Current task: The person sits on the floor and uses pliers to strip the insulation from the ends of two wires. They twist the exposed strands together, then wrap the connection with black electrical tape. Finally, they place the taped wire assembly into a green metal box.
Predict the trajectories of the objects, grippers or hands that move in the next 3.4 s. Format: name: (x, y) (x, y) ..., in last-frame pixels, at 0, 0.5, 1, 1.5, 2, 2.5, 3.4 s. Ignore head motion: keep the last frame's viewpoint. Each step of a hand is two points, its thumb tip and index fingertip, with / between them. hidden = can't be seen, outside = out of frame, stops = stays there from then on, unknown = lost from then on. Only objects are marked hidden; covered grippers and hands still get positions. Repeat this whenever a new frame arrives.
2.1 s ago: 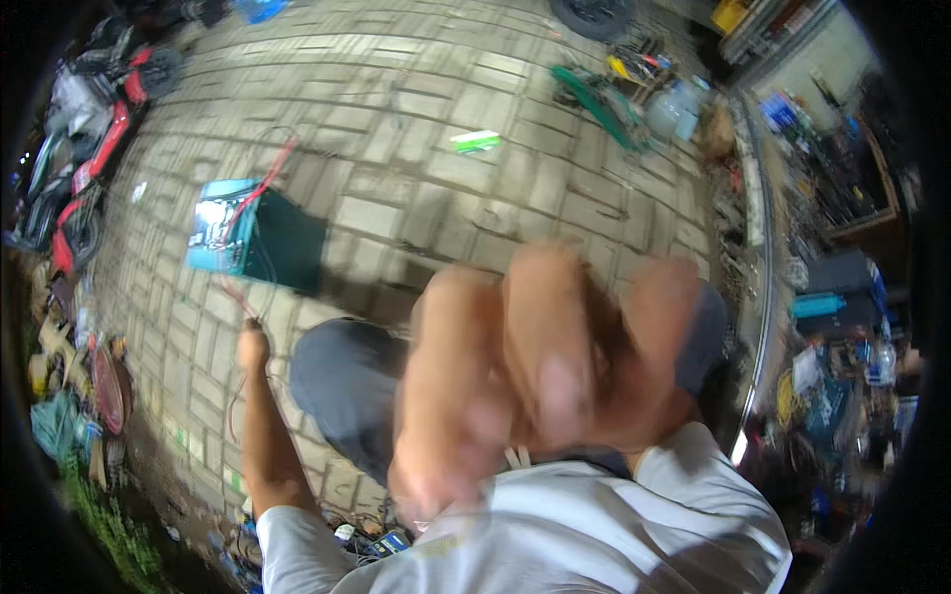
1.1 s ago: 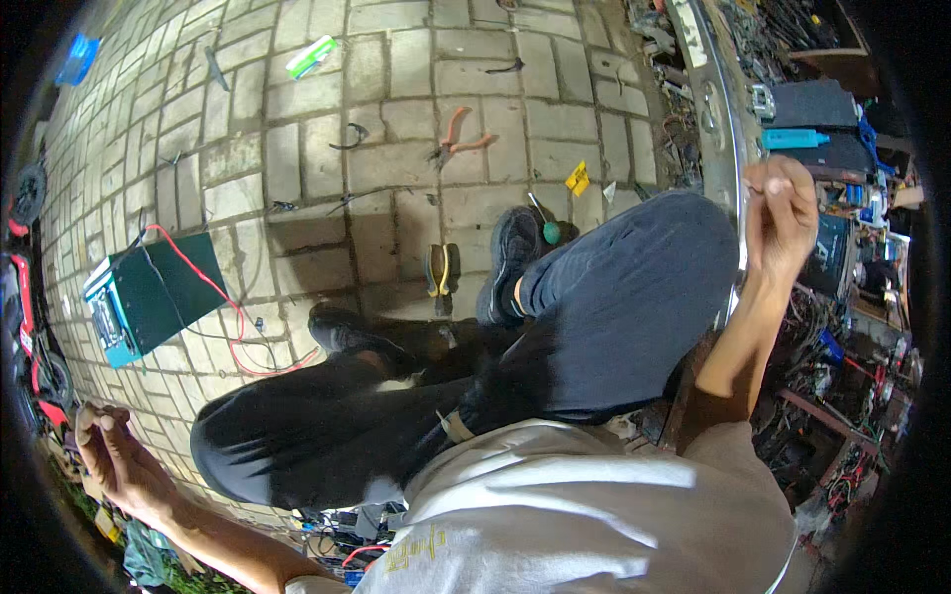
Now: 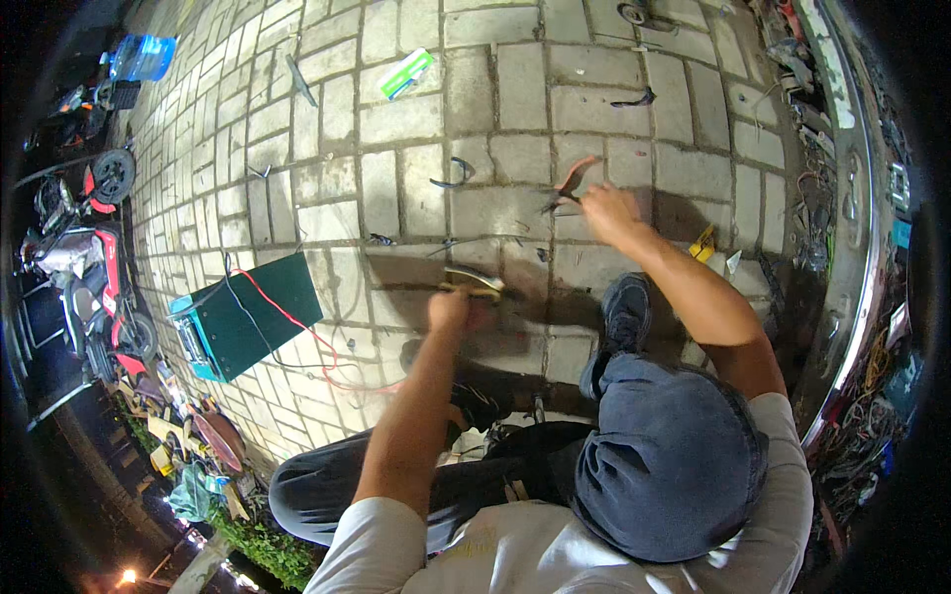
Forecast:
yellow-handled pliers: (478, 284) (394, 269) (394, 269) (394, 269) (394, 269) hidden hidden
orange-handled cutters: (571, 187) (463, 258) (463, 258) (463, 258) (463, 258) hidden hidden
small red and black tool: (845, 384) (845, 384) (845, 384) (845, 384) (864, 365) hidden hidden
left hand: (471, 285)/(474, 297) (291, 370)/(300, 350) (282, 478)/(269, 458) (262, 501)/(254, 478) (323, 515)/(306, 489) outside/(429, 544) unknown
right hand: (590, 217)/(591, 213) (708, 248)/(699, 241) (856, 359)/(867, 355) (855, 388)/(858, 376) (851, 373)/(875, 361) unknown

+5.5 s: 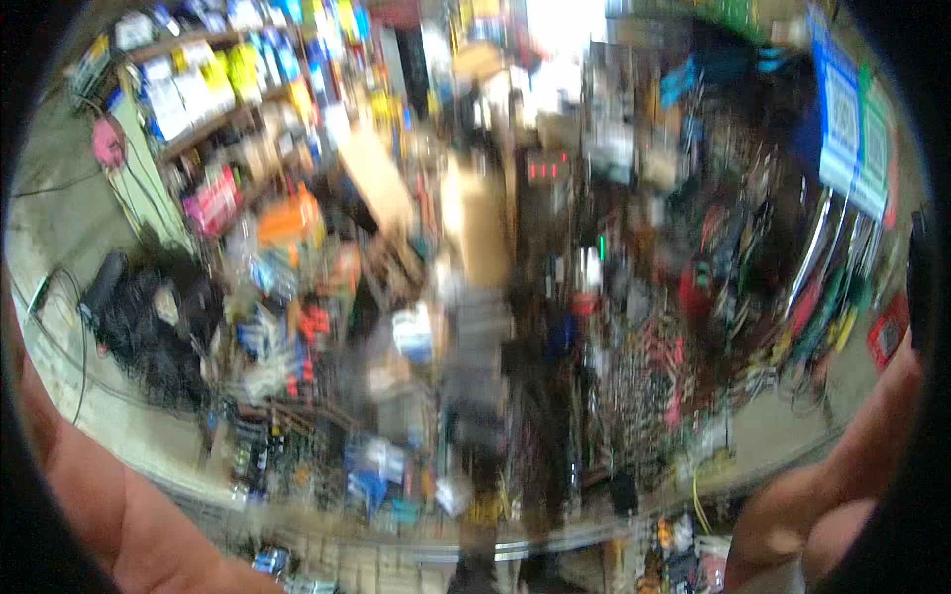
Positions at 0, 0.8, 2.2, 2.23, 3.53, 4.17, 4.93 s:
left hand: (438, 559)/(468, 525) (345, 561)/(298, 519) (361, 312)/(340, 321) (360, 314)/(336, 323) (449, 180)/(445, 188) (446, 188)/(447, 193) (430, 163)/(428, 169)
right hand: (697, 379)/(719, 330) outside/(702, 555) (549, 291)/(556, 297) (550, 285)/(557, 291) (515, 162)/(520, 165) (498, 149)/(499, 151) (481, 142)/(486, 145)

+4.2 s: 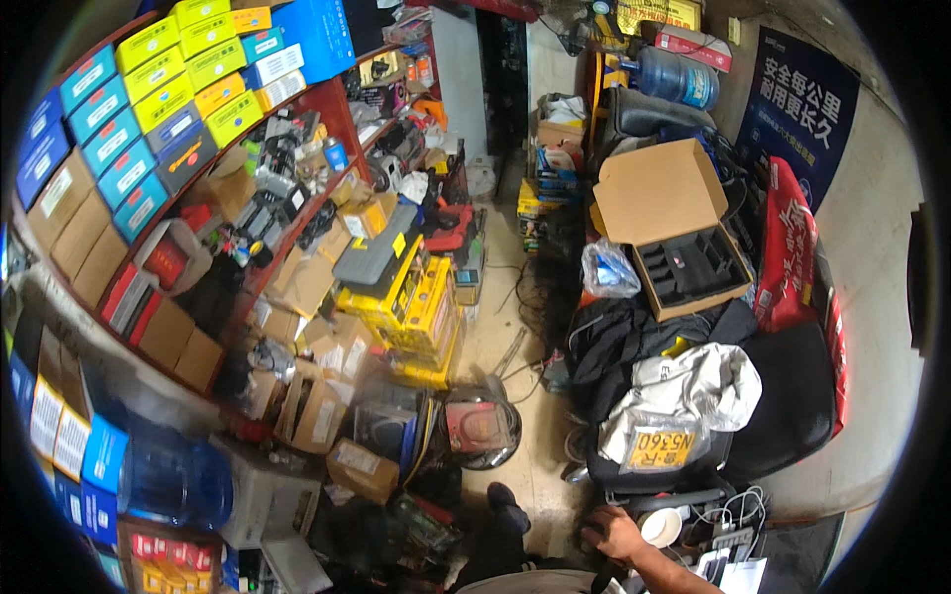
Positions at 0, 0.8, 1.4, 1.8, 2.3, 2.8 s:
red plastic tool case: (450, 230) (450, 230) (450, 230) (454, 232) (461, 234) (519, 247)
black rounded device: hidden (441, 214) (441, 214) (442, 225) (444, 226) (443, 258)
left hand: outside (397, 483)/(396, 485) (453, 234)/(442, 233) (439, 238)/(423, 232) (447, 240)/(424, 235) (448, 269)/(435, 266)
right hand: (587, 533)/(591, 522) (566, 359)/(577, 368) (458, 248)/(466, 250) (440, 251)/(453, 251) (464, 251)/(470, 254) (531, 267)/(542, 269)

